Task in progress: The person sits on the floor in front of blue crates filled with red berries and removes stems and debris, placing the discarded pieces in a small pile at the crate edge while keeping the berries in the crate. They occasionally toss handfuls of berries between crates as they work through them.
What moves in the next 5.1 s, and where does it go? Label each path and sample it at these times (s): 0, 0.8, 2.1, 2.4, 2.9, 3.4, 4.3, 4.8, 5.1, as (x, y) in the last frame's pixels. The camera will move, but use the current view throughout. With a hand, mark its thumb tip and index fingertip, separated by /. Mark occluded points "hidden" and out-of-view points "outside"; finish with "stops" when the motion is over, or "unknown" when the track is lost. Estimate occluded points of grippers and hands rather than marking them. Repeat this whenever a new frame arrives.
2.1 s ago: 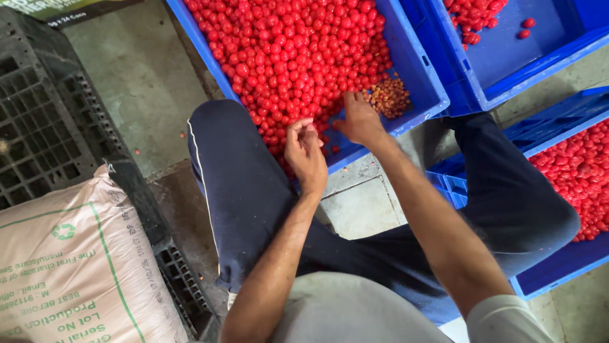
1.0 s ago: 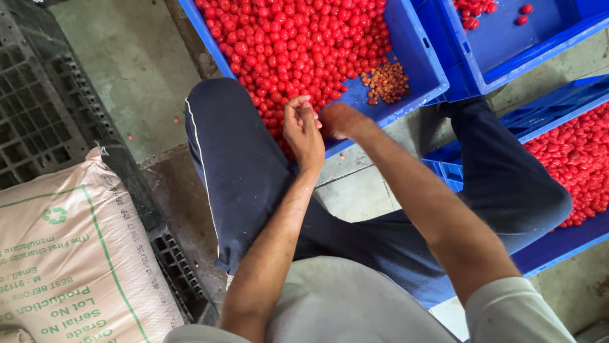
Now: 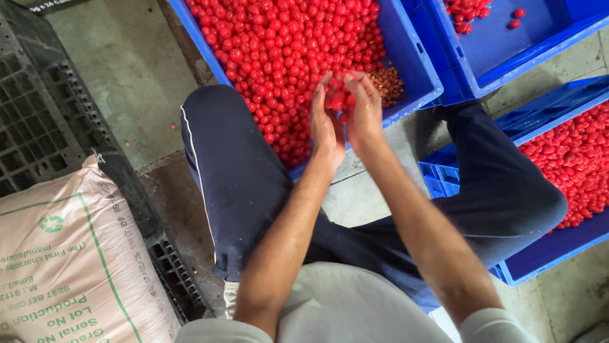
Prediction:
handful of red berries: (339, 97) (366, 108) (375, 112) (375, 114) (387, 111) (377, 110) (391, 109) (385, 103) (393, 109)
left hand: (318, 90)/(329, 77) (377, 90)/(382, 87) (379, 84)/(397, 85) (383, 92)/(389, 90) (386, 96)/(392, 93) (381, 89)/(393, 82) (395, 89)/(399, 90) (380, 81)/(394, 77) (398, 92)/(411, 78)
right hand: (350, 81)/(348, 80) (401, 86)/(396, 103) (387, 94)/(380, 97) (393, 87)/(387, 104) (402, 92)/(386, 104) (395, 92)/(387, 92) (407, 87)/(398, 102) (403, 84)/(395, 90) (405, 89)/(394, 90)

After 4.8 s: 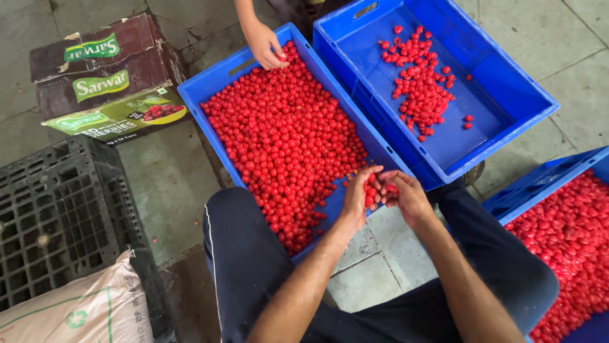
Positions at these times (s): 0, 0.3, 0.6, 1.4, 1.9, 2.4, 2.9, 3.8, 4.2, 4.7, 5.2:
handful of red berries: (377, 191) (384, 196) (389, 188) (382, 196) (390, 186) (382, 190) (390, 192) (381, 190) (387, 193) (392, 194) (400, 188)
left hand: (369, 174)/(380, 170) (385, 182)/(394, 170) (389, 173)/(392, 166) (384, 180)/(389, 181) (378, 174)/(384, 177) (383, 176)/(387, 177) (385, 176)/(388, 180) (376, 169)/(379, 175) (386, 176)/(390, 180) (388, 179)/(391, 185) (391, 178)/(390, 182)
right hand: (389, 176)/(384, 180) (390, 179)/(382, 181) (403, 173)/(398, 175) (395, 176)/(391, 188) (409, 173)/(400, 181) (388, 173)/(383, 186) (393, 179)/(387, 185) (384, 170)/(383, 186) (392, 168)/(387, 190) (395, 174)/(385, 173) (406, 168)/(396, 172)

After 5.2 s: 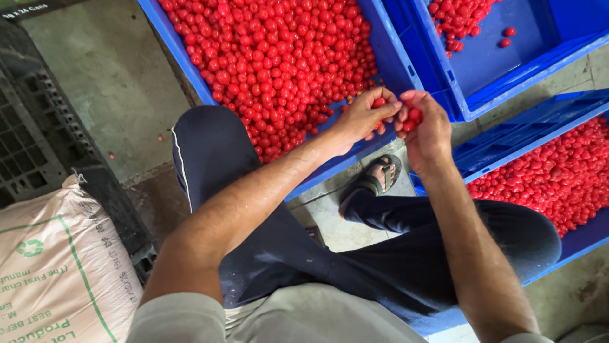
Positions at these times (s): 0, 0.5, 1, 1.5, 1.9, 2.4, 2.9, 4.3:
handful of red berries: (407, 118) (392, 121) (386, 118) (395, 120) (397, 122) (407, 119) (401, 128) (410, 127)
left hand: (398, 105)/(395, 109) (385, 96)/(396, 97) (387, 82)/(389, 90) (396, 99)/(402, 103) (397, 103)/(404, 104) (384, 95)/(400, 101) (394, 87)/(396, 90) (390, 96)/(397, 85)
right hand: (421, 94)/(407, 99) (404, 97)/(406, 101) (402, 92)/(392, 108) (409, 92)/(397, 118) (407, 94)/(398, 117) (419, 91)/(413, 103) (399, 95)/(396, 106) (418, 88)/(411, 110)

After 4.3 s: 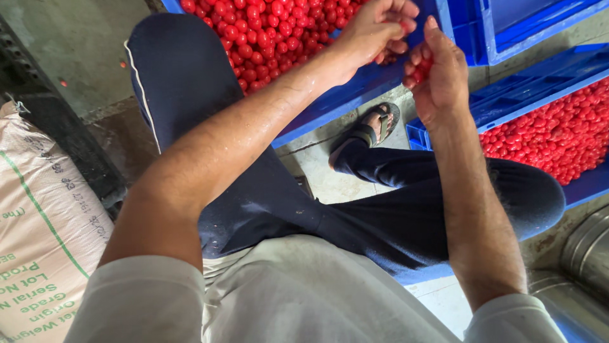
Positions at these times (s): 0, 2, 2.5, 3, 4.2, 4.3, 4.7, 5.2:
handful of red berries: (420, 70) hidden hidden hidden (410, 53) (414, 53) (415, 62) (420, 66)

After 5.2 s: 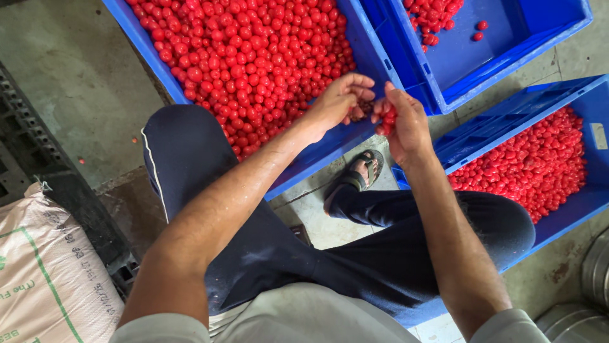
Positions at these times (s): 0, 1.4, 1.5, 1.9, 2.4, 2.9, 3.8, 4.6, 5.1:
handful of red berries: (388, 119) (384, 116) (383, 114) (391, 113) (377, 118) (381, 117) (417, 87) hidden hidden
left hand: (356, 102)/(371, 84) (375, 94)/(376, 97) (374, 94)/(373, 97) (363, 104)/(369, 97) (368, 106)/(391, 68) (371, 93)/(377, 95) (358, 105)/(361, 103) (337, 64)/(343, 61) (350, 59)/(353, 56)
right hand: (392, 83)/(384, 101) (385, 93)/(377, 99) (388, 91)/(375, 101) (392, 86)/(387, 89) (383, 88)/(369, 106) (379, 92)/(377, 104) (440, 66)/(417, 67) (386, 72)/(375, 71) (299, 120)/(309, 101)

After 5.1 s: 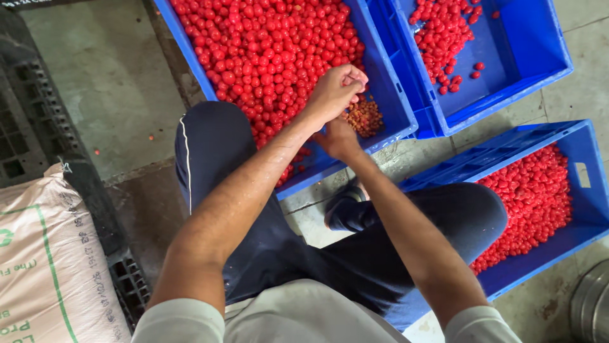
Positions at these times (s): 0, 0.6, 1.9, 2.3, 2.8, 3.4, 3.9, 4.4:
handful of red berries: hidden hidden hidden hidden (296, 161) (326, 132) (369, 86) (358, 93)
left hand: (363, 83)/(365, 81) (370, 87)/(370, 84) (365, 91)/(365, 89) (364, 93)/(365, 90) (362, 91)/(363, 89) (353, 65)/(358, 64) (351, 63)/(368, 75) (357, 74)/(368, 82)
right hand: (310, 133)/(320, 117) (312, 136)/(316, 123) (287, 176)/(286, 165) (289, 175)/(290, 164) (291, 172)/(291, 159) (314, 129)/(315, 133) (382, 72)/(374, 70) (390, 68)/(386, 70)

